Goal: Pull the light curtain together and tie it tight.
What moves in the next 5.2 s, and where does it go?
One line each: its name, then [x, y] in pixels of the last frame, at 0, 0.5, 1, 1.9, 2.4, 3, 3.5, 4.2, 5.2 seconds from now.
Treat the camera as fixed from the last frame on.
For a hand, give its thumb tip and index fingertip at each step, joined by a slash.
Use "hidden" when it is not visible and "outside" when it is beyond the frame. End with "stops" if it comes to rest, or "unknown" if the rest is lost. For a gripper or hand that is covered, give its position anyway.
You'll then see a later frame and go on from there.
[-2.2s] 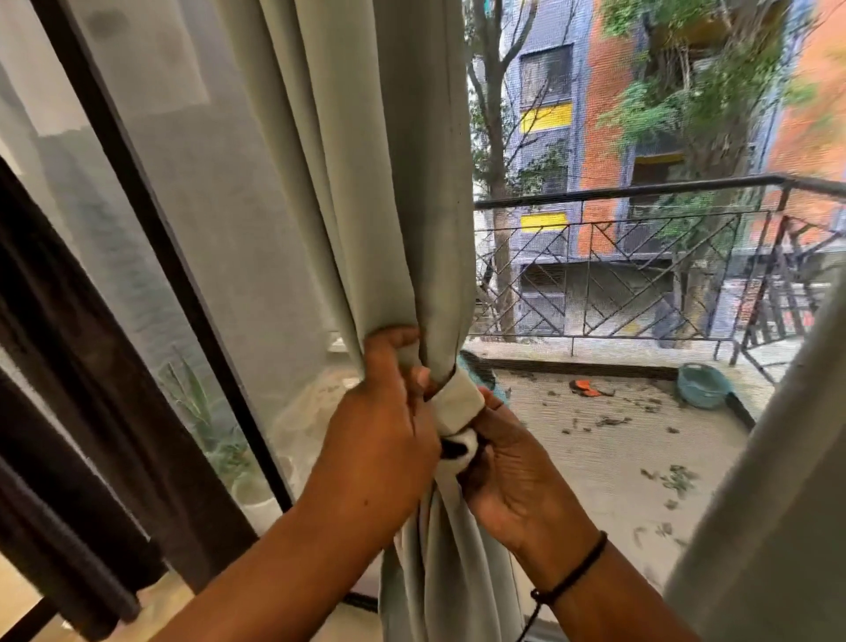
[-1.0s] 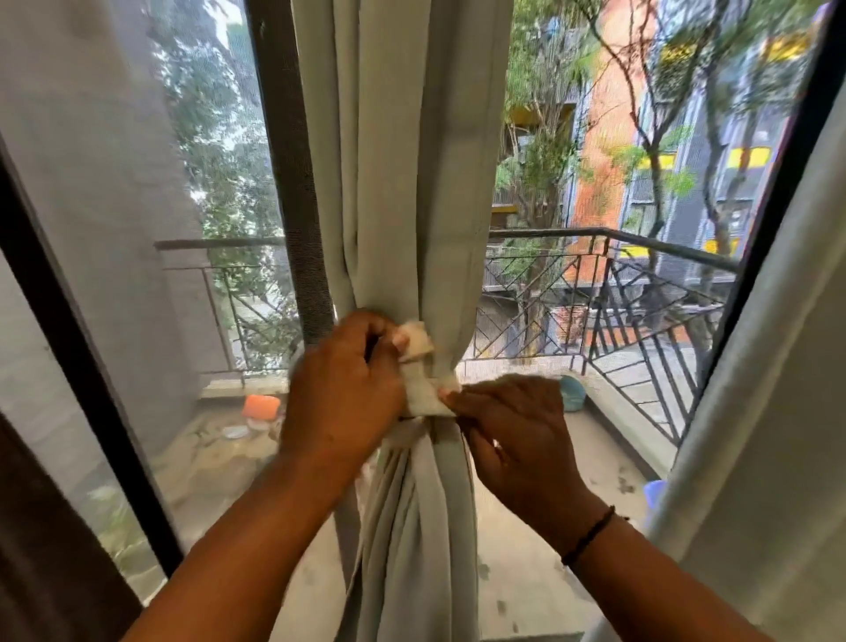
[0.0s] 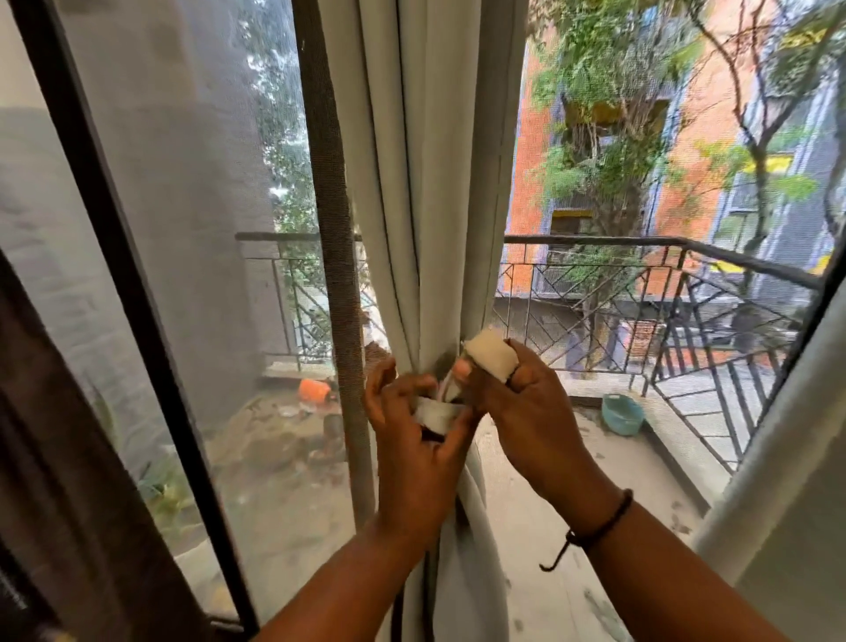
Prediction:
light grey curtain: [434, 304] [444, 318] [404, 323] [425, 338] [416, 355] [381, 342] [419, 345] [418, 339] [446, 343]
light fabric curtain tieback: [463, 381] [488, 401] [467, 429] [448, 405] [448, 405] [448, 405] [448, 405] [455, 388] [477, 432]
left hand: [482, 404]/[447, 373] [459, 423]/[448, 397] [414, 427]/[409, 407] [449, 449]/[435, 411] [422, 447]/[429, 425] [335, 438]/[353, 430] [363, 458]/[359, 473] [436, 407]/[408, 360] [473, 418]/[478, 390]
right hand: [453, 366]/[459, 349] [508, 361]/[521, 375] [509, 411]/[538, 441] [514, 360]/[473, 387] [427, 458]/[422, 450] [413, 453]/[419, 450] [443, 467]/[453, 458] [465, 362]/[463, 364] [476, 395]/[467, 395]

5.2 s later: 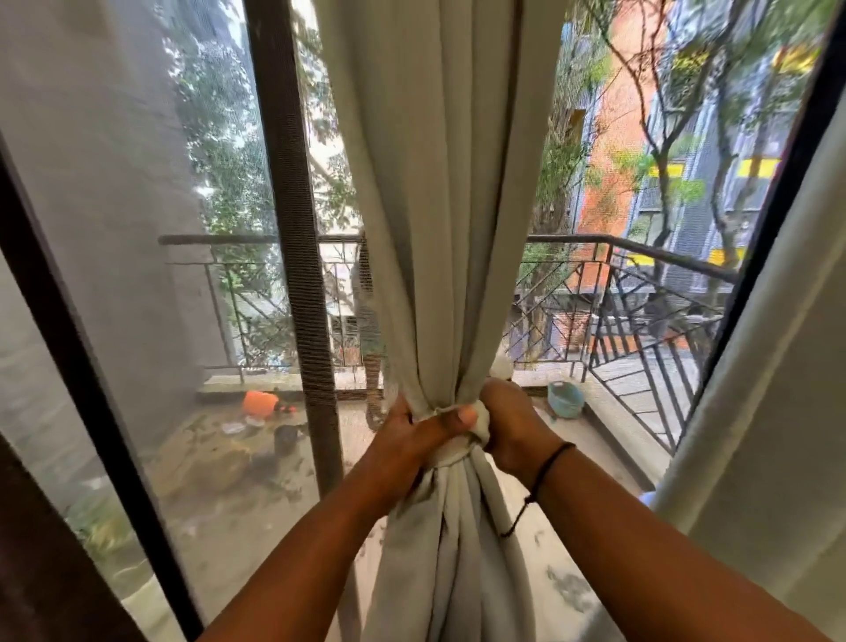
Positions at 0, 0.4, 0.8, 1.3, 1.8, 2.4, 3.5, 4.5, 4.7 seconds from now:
light grey curtain: [443, 344] [430, 347] [421, 348] [398, 266] [417, 191] [373, 268] [402, 347] [420, 396] [412, 385]
light fabric curtain tieback: [469, 430] [455, 434] [460, 421] [397, 400] stops
left hand: [477, 417]/[476, 389] [443, 430]/[472, 414] [468, 446]/[473, 455] [396, 350]/[368, 317] [270, 111]/[297, 119] [339, 324]/[360, 322] [369, 487]/[380, 473] [348, 618]/[332, 606] [356, 600]/[348, 597]
right hand: [463, 394]/[451, 395] [470, 390]/[469, 388] [487, 377]/[482, 393] [461, 309]/[461, 334] [538, 77]/[524, 89] [380, 344]/[404, 316] [426, 468]/[410, 462] [482, 551]/[469, 545] [475, 563]/[460, 548]

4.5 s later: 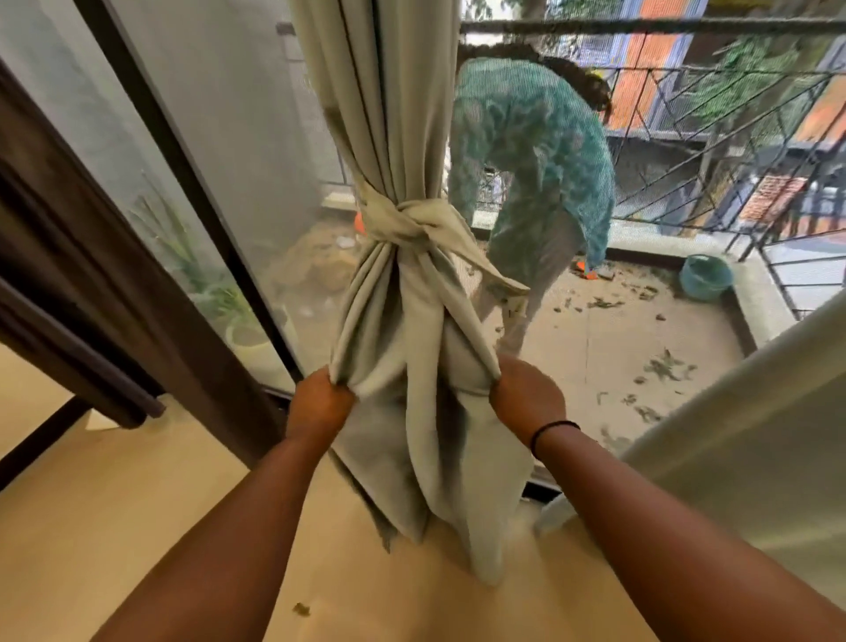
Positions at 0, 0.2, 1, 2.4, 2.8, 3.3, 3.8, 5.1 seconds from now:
light grey curtain: [403, 165] [415, 144] hidden hidden hidden hidden hidden hidden
left hand: [351, 388]/[349, 378] [366, 379]/[364, 376] [819, 458]/[731, 448] unknown
right hand: [494, 376]/[485, 369] [483, 384]/[475, 369] outside unknown

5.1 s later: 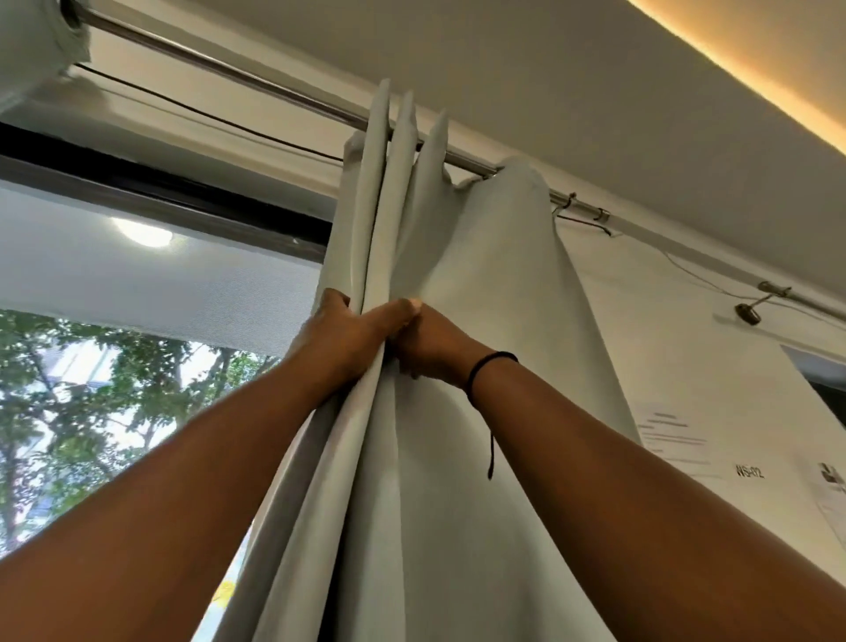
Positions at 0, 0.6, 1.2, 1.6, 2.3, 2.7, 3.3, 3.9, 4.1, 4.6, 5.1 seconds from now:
light grey curtain: [423, 450] [530, 448] [649, 460] [573, 460] [373, 462] [467, 583] outside outside outside outside outside
left hand: [419, 297]/[362, 300] [537, 358]/[480, 324] [657, 350]/[645, 336] [569, 373]/[548, 361] [383, 299]/[376, 296] [519, 521]/[452, 403] [595, 584]/[538, 515] outside outside outside outside
right hand: [385, 331]/[382, 347] [575, 381]/[594, 367] [653, 379]/[639, 384] [575, 370]/[583, 369] [375, 308]/[361, 310] [451, 381]/[444, 379] [569, 487]/[568, 495] outside outside unknown

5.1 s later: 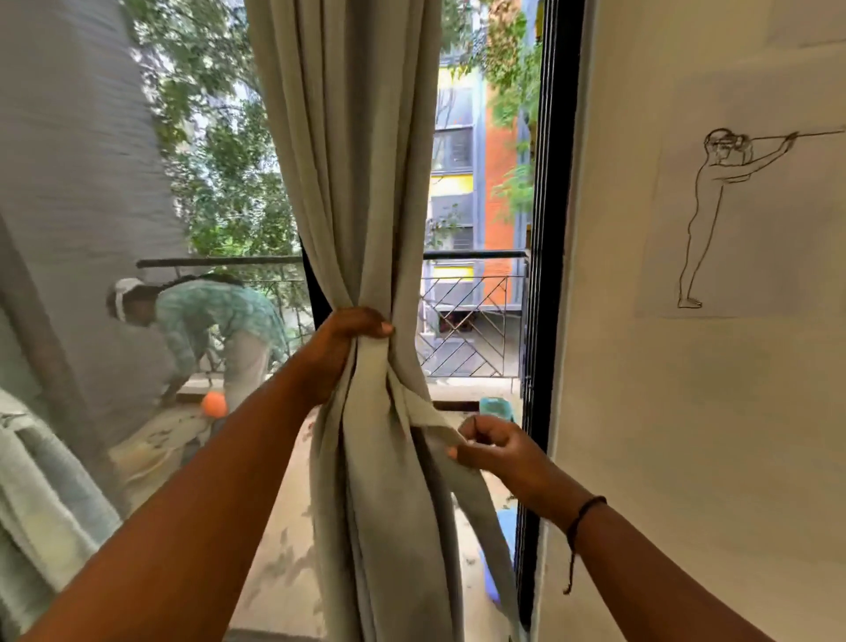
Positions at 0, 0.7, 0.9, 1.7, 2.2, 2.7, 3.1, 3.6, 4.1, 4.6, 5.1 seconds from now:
light grey curtain: [373, 285] [422, 285] [436, 303] [387, 346] [435, 366] [404, 339] [413, 305] [374, 281] [428, 300] [444, 347] [442, 366]
light fabric curtain tieback: [456, 470] [486, 463] [482, 436] [497, 436] [521, 396] [443, 469] [373, 535] [340, 403] [430, 428] [475, 466] [523, 449]
left hand: [391, 337]/[397, 337] [447, 316]/[454, 322] [473, 344]/[463, 335] [418, 410]/[430, 407] [444, 457]/[490, 422] [447, 382]/[398, 360] [441, 409]/[408, 363] [347, 411]/[356, 418] [376, 404]/[382, 380] [454, 424]/[460, 395] [447, 502]/[460, 464]
right hand: [448, 451]/[462, 448] [450, 430]/[467, 409] [469, 391]/[459, 385] [499, 446]/[507, 445] [488, 382]/[497, 387] [508, 179]/[485, 221] [364, 357]/[390, 344] [335, 334]/[386, 319] [390, 342]/[415, 348] [389, 419]/[445, 375] [546, 467]/[598, 467]

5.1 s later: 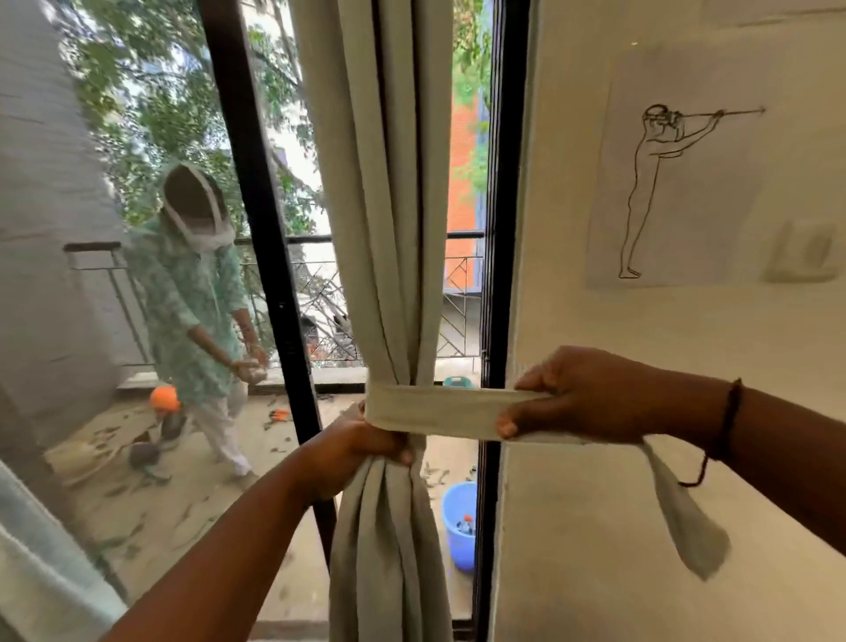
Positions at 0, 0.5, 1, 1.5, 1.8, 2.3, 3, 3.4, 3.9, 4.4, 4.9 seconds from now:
light grey curtain: [397, 338] [360, 351] [333, 356] [343, 317] [380, 300] [370, 287] [371, 293] [391, 279] [381, 308] [337, 293] [257, 303]
light fabric curtain tieback: [476, 413] [403, 426] [359, 432] [338, 407] [325, 387] [372, 411] [407, 482] [366, 375] [398, 399] [356, 434] [289, 383]
left hand: [404, 468]/[417, 432] [352, 532]/[402, 477] [351, 455]/[365, 428] [350, 405]/[357, 404] [285, 408]/[310, 371] [406, 470]/[423, 460] [405, 348]/[393, 336] [384, 356]/[392, 361] [398, 341]/[437, 360] [362, 326]/[351, 317] [228, 333]/[294, 342]
right hand: [496, 426]/[544, 424] [436, 422]/[450, 426] [379, 322]/[378, 329] [293, 384]/[306, 387] [343, 357]/[357, 356] [316, 368]/[366, 343] [347, 422]/[387, 354] [358, 354]/[358, 368] [429, 401]/[440, 388] [412, 485]/[384, 455] [341, 354]/[342, 345]

